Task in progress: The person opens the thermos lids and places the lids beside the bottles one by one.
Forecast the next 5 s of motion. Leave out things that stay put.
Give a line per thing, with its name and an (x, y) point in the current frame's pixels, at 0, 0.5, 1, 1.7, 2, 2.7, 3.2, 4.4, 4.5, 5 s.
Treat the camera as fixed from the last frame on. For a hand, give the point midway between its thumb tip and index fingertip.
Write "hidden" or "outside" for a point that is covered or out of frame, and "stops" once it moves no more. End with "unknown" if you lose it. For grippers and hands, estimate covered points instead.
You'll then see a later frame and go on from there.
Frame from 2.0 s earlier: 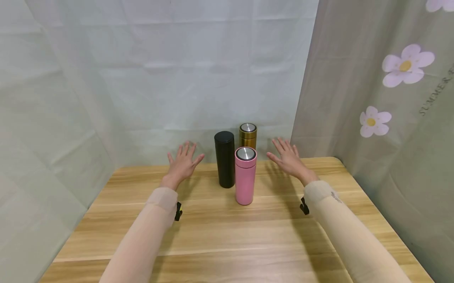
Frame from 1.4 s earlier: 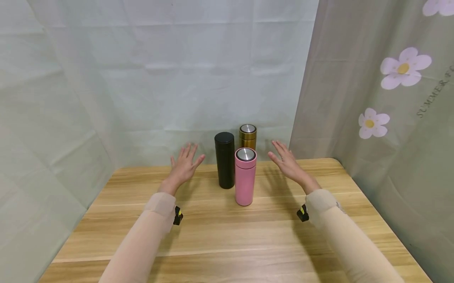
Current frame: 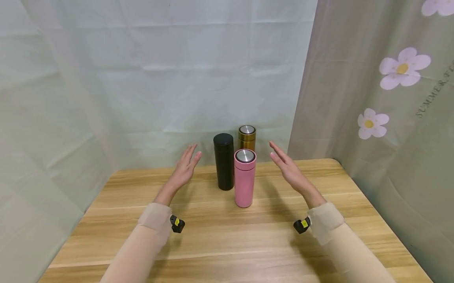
left hand: (189, 148) (190, 147) (193, 146) (195, 145) (198, 147) (205, 148) (211, 151) (220, 154) (221, 154) (225, 155)
right hand: (263, 148) (264, 151) (260, 156) (251, 165) (247, 168) (243, 170) (236, 177) (234, 178) stops

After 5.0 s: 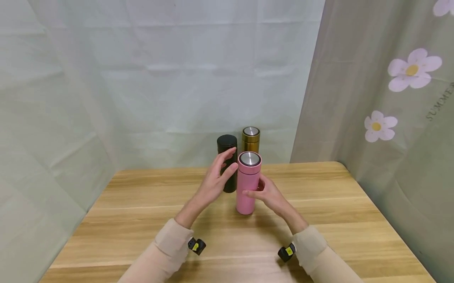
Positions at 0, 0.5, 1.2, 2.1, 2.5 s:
left hand: (229, 156) (236, 157) (237, 157) (238, 154) (241, 155)

